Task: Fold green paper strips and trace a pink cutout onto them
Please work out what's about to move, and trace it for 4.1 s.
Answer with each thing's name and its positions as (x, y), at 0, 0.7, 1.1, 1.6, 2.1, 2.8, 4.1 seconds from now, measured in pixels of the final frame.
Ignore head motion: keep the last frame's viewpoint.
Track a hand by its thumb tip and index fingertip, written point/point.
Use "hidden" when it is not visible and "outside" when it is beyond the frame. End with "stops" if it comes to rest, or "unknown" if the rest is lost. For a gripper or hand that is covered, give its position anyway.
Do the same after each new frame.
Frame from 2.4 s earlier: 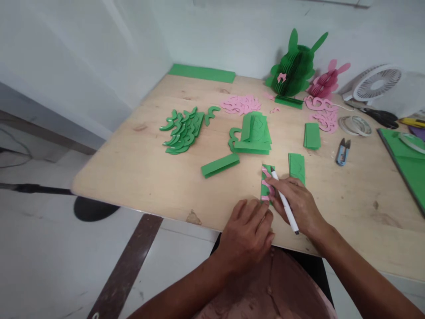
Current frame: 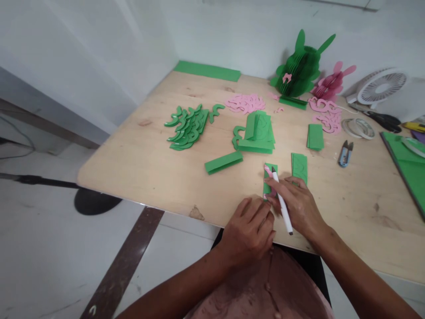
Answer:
left hand: (273, 231)/(273, 217) (273, 231)/(275, 217) (273, 232)/(275, 218) (273, 231)/(274, 218) (274, 231)/(274, 219) (273, 231)/(274, 219) (267, 222)/(268, 221)

